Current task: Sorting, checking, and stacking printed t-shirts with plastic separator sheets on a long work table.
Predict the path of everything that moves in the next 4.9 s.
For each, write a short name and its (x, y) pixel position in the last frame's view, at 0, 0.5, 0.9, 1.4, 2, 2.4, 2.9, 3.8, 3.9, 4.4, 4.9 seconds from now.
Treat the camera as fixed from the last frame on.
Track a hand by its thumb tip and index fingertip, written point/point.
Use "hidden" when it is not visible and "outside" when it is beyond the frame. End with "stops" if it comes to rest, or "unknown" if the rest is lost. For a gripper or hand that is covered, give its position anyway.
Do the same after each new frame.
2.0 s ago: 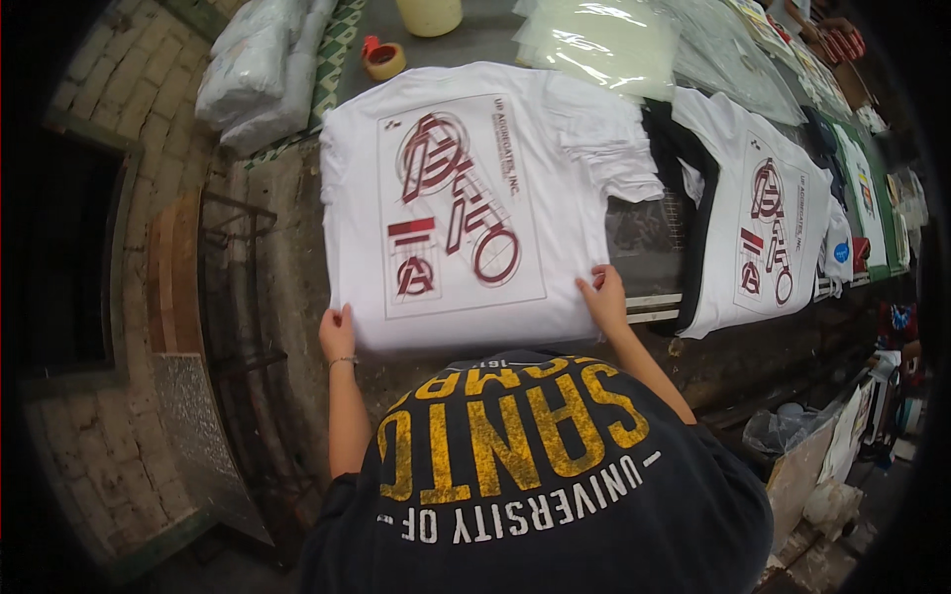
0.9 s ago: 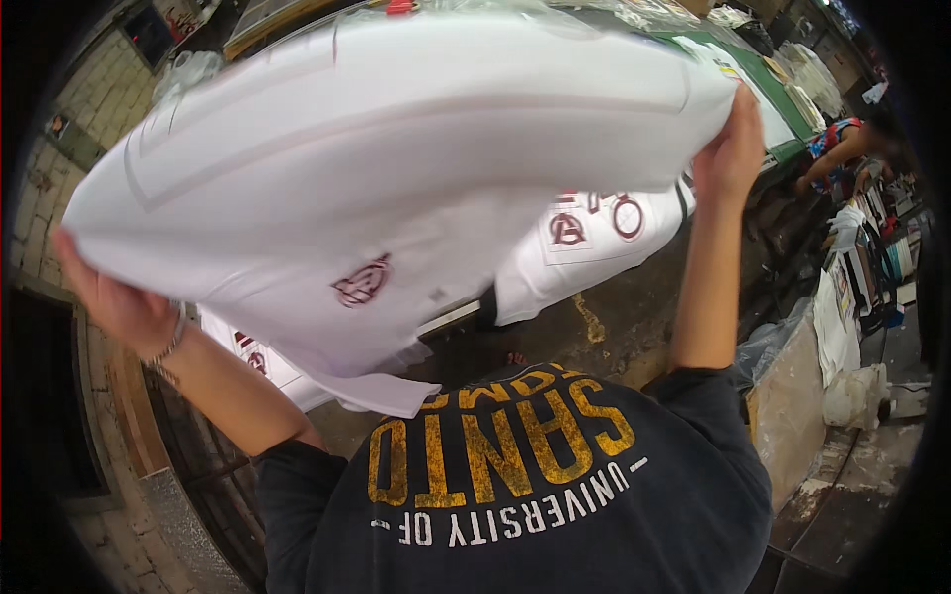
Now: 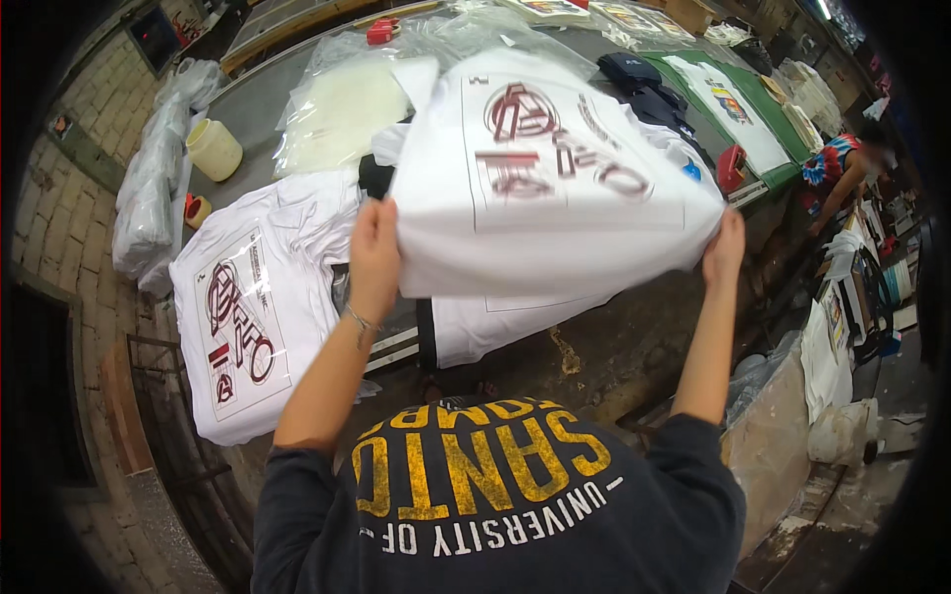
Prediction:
white t-shirt with maroon print: (542, 163) (524, 195) stops
translucent plastic film sheet: (245, 319) (245, 319) (245, 319) (240, 326) (269, 312) (240, 315) (264, 244) (235, 300) (232, 306) (222, 312) (273, 179)
left hand: (389, 207)/(393, 228) (352, 327)/(350, 323) (216, 394)/(212, 388) (210, 398)/(209, 388) (230, 360)/(217, 344) (244, 338)/(221, 332) (249, 341)/(229, 326) (255, 330)/(246, 320) (255, 329)/(249, 321) (262, 320)/(256, 313) (254, 306)/(234, 294)
right hand: (730, 209)/(720, 205) (505, 297)/(508, 294) (253, 408)/(250, 396) (227, 416)/(227, 407) (252, 271)/(261, 269) (249, 334)/(263, 322) (272, 177)/(272, 178) (244, 291)/(249, 272) (242, 306)/(249, 288) (236, 330)/(248, 318) (278, 91)/(280, 87)

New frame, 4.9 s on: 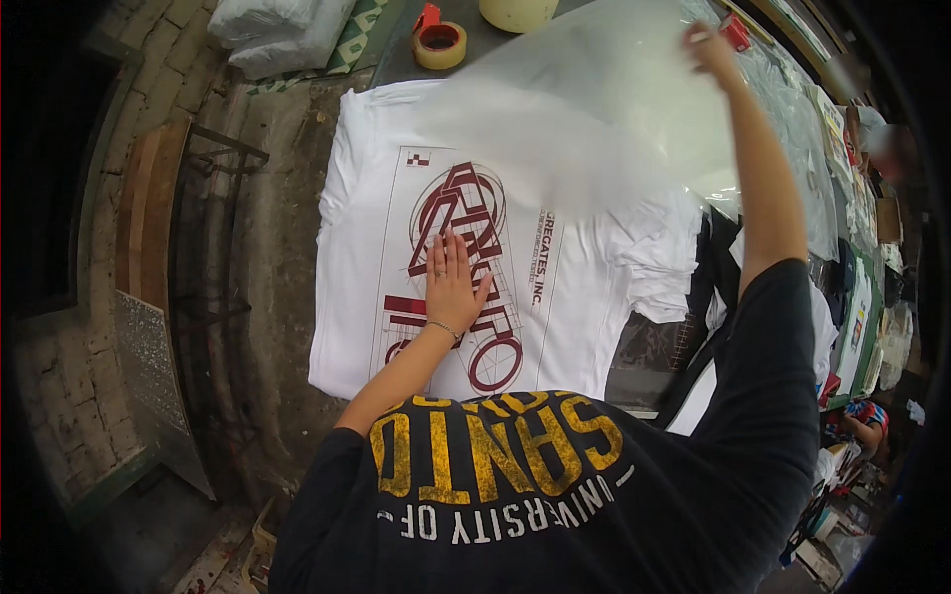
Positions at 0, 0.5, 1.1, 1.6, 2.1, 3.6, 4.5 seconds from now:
white t-shirt with maroon print: (473, 249) (473, 249) (473, 249) (473, 249) (473, 249) (474, 273) (479, 263)
translucent plastic film sheet: (594, 111) (660, 125) (664, 113) (682, 104) (680, 115) (688, 102) (688, 102)
left hand: (495, 273)/(466, 235) (498, 216)/(491, 199) (476, 288)/(476, 259) (470, 291)/(472, 262) (471, 292)/(474, 261) (332, 343)/(321, 335) (354, 317)/(343, 322)
right hand: (705, 51)/(704, 45) (645, 171)/(642, 160) (699, 136)/(707, 125) (651, 147)/(651, 141) (679, 121)/(678, 122) (586, 382)/(589, 386) (579, 412)/(593, 398)

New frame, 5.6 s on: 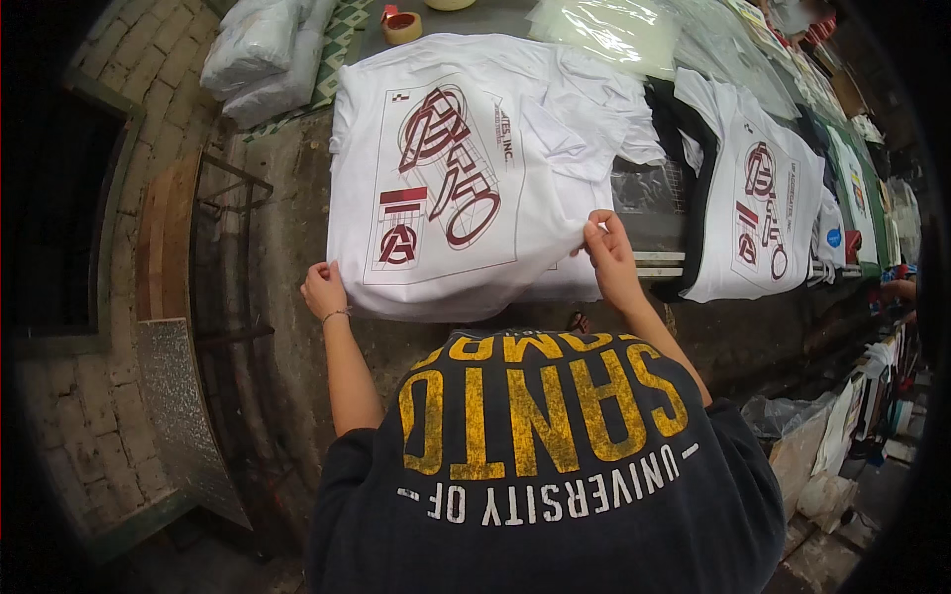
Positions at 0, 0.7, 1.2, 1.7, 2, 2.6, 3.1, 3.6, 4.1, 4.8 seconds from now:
white t-shirt with maroon print: (453, 175) (454, 178) (467, 174) (506, 125) (810, 258) (865, 124) (766, 214) (753, 190) stops
white t-shirt with maroon print: hidden hidden hidden (446, 165) (446, 165) (446, 165) (446, 165) (446, 165) (461, 168) (467, 164)
left hand: (335, 261)/(328, 266) (331, 263)/(325, 271) (321, 262)/(314, 269) (351, 177)/(373, 161) (418, 135)/(483, 111) (837, 38)/(837, 39) (714, 232)/(708, 190) (486, 250)/(459, 218) (381, 314)/(387, 312) (365, 261)/(357, 240)
right hand: (587, 232)/(584, 228) (581, 249)/(573, 248) (563, 185)/(545, 182) (842, 164)/(812, 114) unknown

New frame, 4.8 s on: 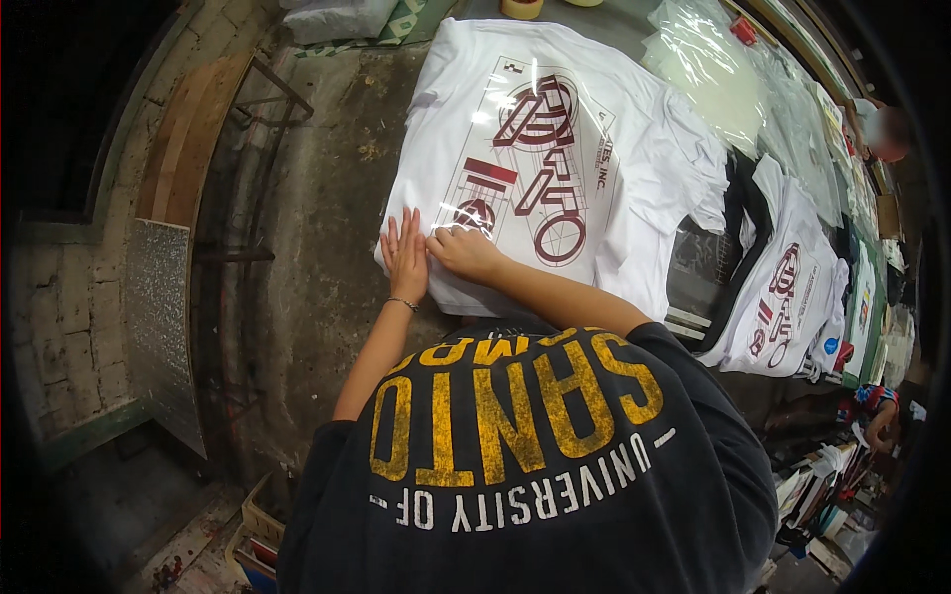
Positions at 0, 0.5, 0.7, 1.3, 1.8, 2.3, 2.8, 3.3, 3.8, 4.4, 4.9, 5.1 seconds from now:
translucent plastic film sheet: (528, 166) (528, 169) (534, 166) (535, 167) (533, 167) (545, 145) (556, 153) (554, 153) (564, 138) (591, 80) (688, 29) (754, 22)
right hand: (442, 254)/(441, 242) (435, 258)/(436, 251) (437, 247)/(440, 242) (432, 250)/(436, 240) (433, 249)/(432, 239) (476, 196)/(482, 193) (479, 252)/(481, 232) (496, 229)/(495, 227) (599, 125)/(594, 119) (663, 30)/(654, 20) outside unknown

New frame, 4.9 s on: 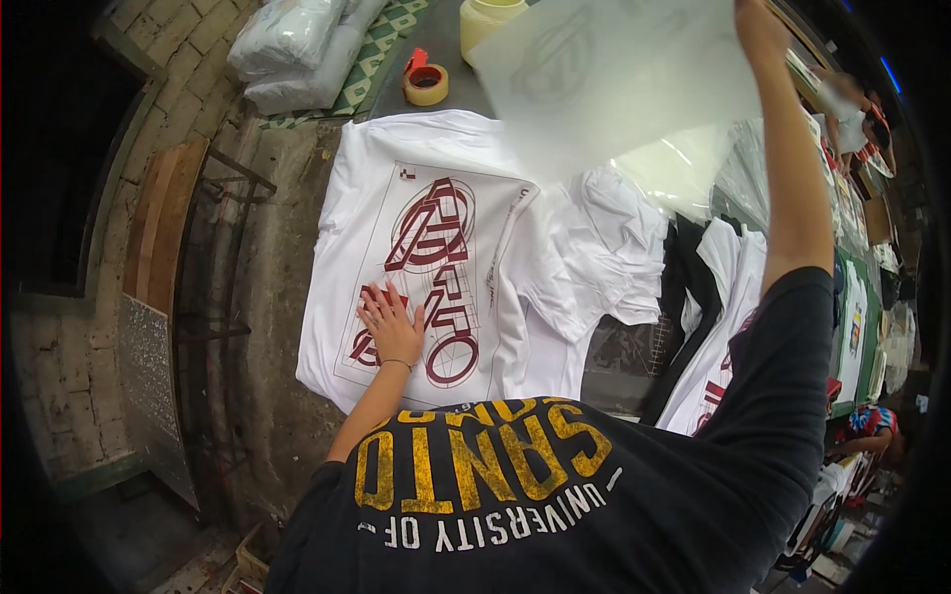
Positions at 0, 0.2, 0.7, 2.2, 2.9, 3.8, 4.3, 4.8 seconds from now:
white t-shirt with maroon print: (438, 267) (438, 267) (438, 267) (438, 267) (453, 272) (744, 467) (845, 374) (746, 356)
translucent plastic film sheet: (617, 82) (693, 62) (640, 137) (654, 129) stops
right hand: outside (809, 14)/(816, 9) (616, 192)/(612, 179) (560, 353)/(566, 342) (487, 368)/(492, 365) (837, 483)/(832, 487) (866, 444)/(871, 433) (745, 432)/(748, 428)

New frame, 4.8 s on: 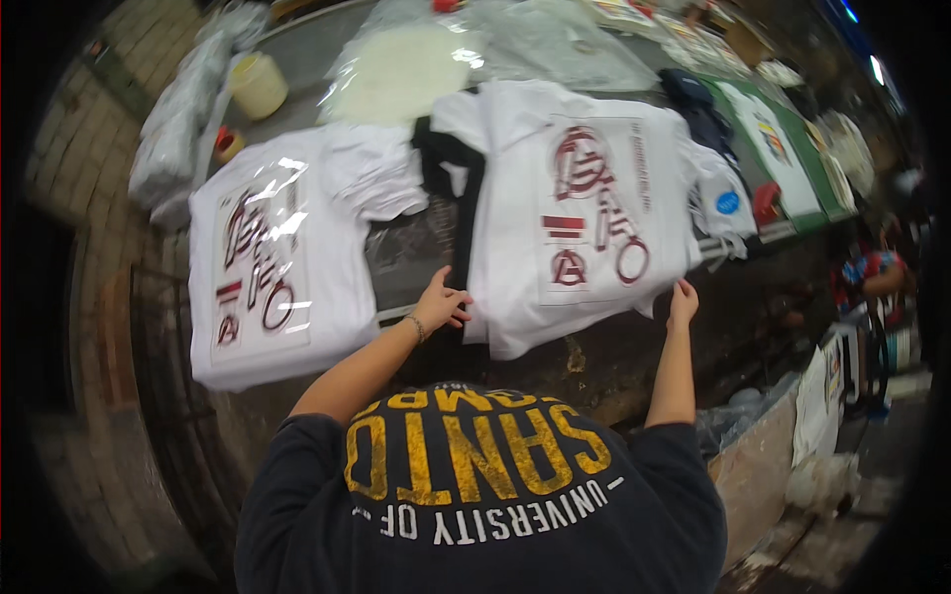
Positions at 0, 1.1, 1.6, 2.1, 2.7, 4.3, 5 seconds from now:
translucent plastic film sheet: (260, 267) (260, 267) (256, 264) (248, 269) (282, 240) (405, 70) (393, 65)
left hand: (465, 290)/(446, 265) (232, 362)/(232, 355) (223, 353)/(220, 349) (242, 335)/(239, 338) (235, 328)/(224, 312) (233, 343)/(226, 326) (224, 338)/(214, 327)
right hand: (677, 285)/(680, 280) (233, 359)/(235, 343) (240, 334)/(242, 331) (252, 347)/(256, 336) (273, 220)/(279, 215) (400, 116)/(398, 115) (383, 140)/(387, 133)

